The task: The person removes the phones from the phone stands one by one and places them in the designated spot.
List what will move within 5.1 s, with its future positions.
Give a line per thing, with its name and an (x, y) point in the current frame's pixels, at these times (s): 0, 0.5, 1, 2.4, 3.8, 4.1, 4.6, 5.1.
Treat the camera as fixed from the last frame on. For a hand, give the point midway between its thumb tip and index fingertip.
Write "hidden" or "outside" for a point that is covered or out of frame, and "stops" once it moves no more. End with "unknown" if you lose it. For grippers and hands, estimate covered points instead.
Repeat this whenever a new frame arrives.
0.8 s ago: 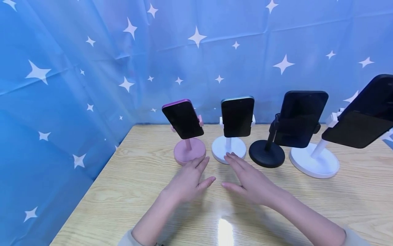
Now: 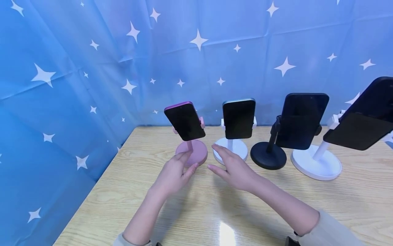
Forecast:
purple-edged smartphone: (185, 122) (185, 122) (185, 122) (185, 122) (187, 126) (188, 129) (195, 136) (214, 146)
pink phone stand: (190, 146) (190, 146) (190, 146) (190, 146) (192, 149) (193, 154) (199, 162) (212, 171)
left hand: (199, 158) (191, 152) (184, 143) (182, 128) (184, 132) (185, 135) (191, 142) (207, 154)
right hand: (216, 156) (212, 150) (211, 142) (206, 123) (206, 129) (209, 133) (216, 140) (237, 151)

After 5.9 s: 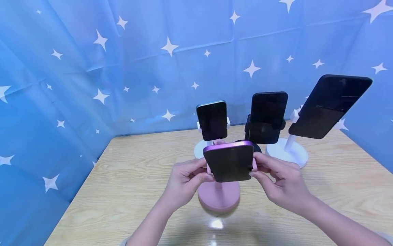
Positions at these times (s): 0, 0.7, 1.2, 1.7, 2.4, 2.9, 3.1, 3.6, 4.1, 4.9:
purple-edged smartphone: (229, 162) (243, 170) (243, 175) (244, 177) (243, 177) (239, 178) (242, 177) (240, 172) (241, 171) (243, 167)
pink phone stand: (219, 186) (226, 191) (226, 194) (226, 194) (226, 193) (226, 193) (226, 194) (219, 200) stops
left hand: (218, 168) (230, 178) (230, 182) (230, 182) (228, 181) (236, 171) (240, 174) (241, 177) (237, 178) (238, 180)
right hand: (255, 165) (267, 172) (267, 178) (267, 180) (269, 178) (252, 184) (225, 185) (225, 165) (228, 171) (228, 164)

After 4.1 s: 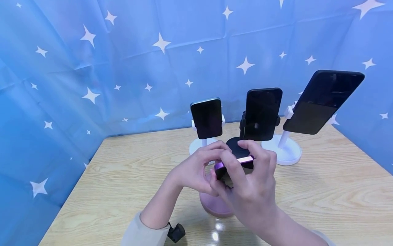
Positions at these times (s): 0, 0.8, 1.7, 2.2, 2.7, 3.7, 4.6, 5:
purple-edged smartphone: (237, 169) (239, 166) hidden hidden (278, 178) (286, 187) (276, 205) (276, 206)
pink phone stand: (215, 198) (217, 197) (219, 182) (221, 179) (223, 180) (205, 172) (169, 154) (167, 148)
left hand: (233, 177) (235, 178) (233, 185) (239, 177) (237, 175) (210, 165) (171, 133) (171, 125)

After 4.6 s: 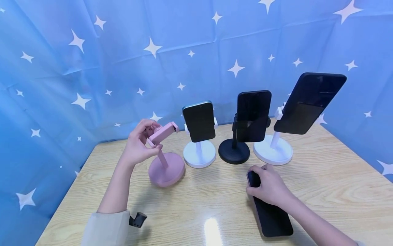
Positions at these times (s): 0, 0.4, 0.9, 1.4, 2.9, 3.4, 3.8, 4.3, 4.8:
pink phone stand: (162, 158) (160, 152) (159, 151) (158, 149) (160, 148) stops
left hand: (164, 137) (163, 129) (164, 128) (161, 130) (158, 132) (158, 133) (161, 128) (157, 133) (164, 153)

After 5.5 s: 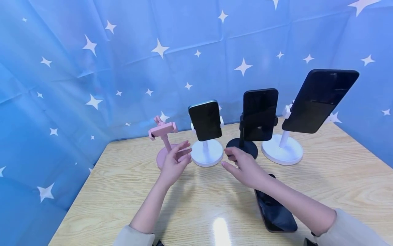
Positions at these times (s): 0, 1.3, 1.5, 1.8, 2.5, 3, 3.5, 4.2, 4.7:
light-blue-edged smartphone: (206, 120) (206, 120) (205, 121) (205, 121) (204, 125) (207, 133) (219, 148) (226, 161) (225, 163)
small white phone stand: (205, 146) (205, 146) (206, 146) (205, 146) (206, 151) (209, 161) (216, 175) (221, 185) (221, 186)
left hand: (195, 149) (201, 125) (201, 126) (201, 127) (200, 131) (202, 141) (211, 156) (217, 169) (217, 171)
right hand: (229, 156) (225, 119) (224, 120) (224, 121) (223, 127) (228, 136) (241, 152) (246, 163) (245, 164)

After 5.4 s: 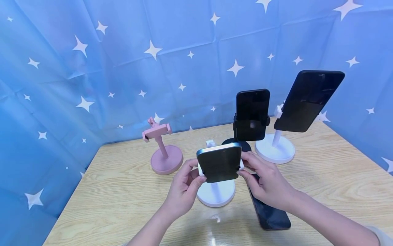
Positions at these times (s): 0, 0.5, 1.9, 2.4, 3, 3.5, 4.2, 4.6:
small white phone stand: (216, 186) (215, 186) (208, 193) stops
left hand: (211, 171) (211, 172) (217, 161) stops
right hand: (240, 164) (239, 163) (203, 157) (204, 155) (208, 151) stops

